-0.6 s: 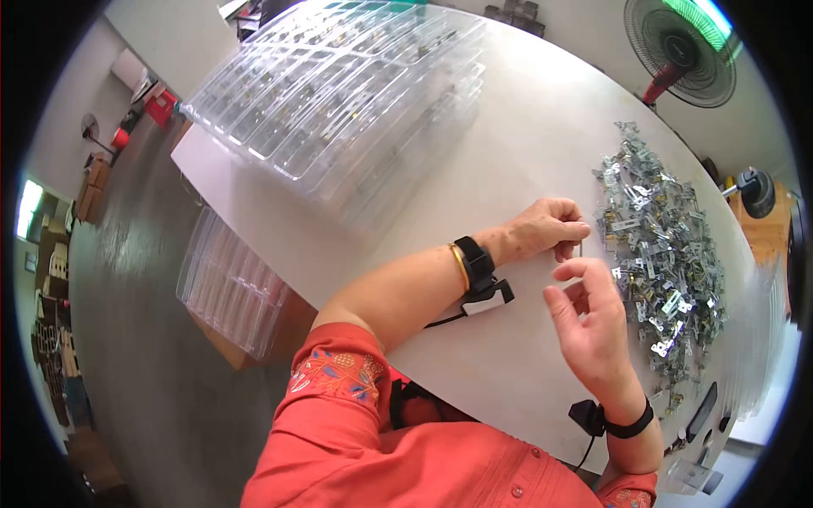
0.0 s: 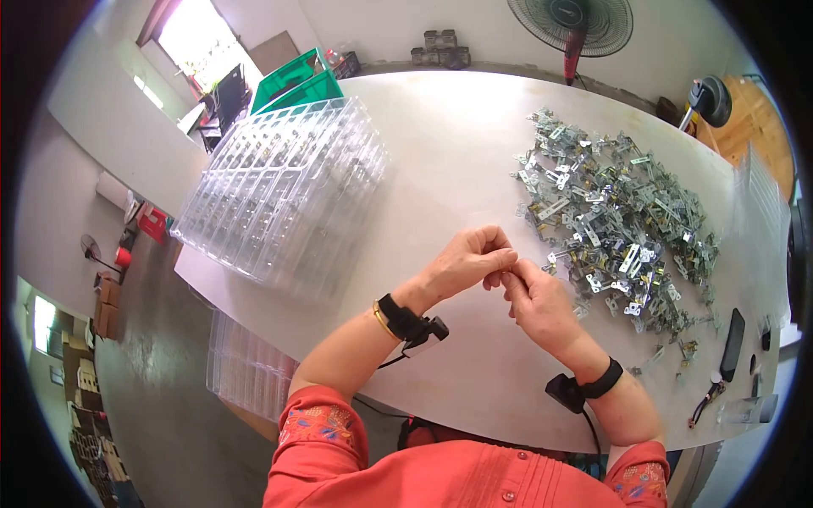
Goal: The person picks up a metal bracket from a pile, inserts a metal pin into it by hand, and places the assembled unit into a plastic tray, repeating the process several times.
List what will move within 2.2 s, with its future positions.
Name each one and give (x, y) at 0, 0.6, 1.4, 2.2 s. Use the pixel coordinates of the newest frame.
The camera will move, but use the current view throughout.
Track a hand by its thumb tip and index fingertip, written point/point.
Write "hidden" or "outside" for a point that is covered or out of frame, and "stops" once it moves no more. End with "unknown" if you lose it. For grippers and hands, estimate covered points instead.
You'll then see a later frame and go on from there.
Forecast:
thin metal pin: (507, 268) (498, 295) (502, 292) (505, 293)
stack of clear plastic trays: (282, 193) (289, 192) (286, 193) (251, 191)
left hand: (515, 252)/(509, 257) (387, 184)/(375, 162) (375, 174)/(348, 154) (311, 167)/(295, 158)
right hand: (505, 275)/(507, 285) (504, 305)/(502, 317) stops

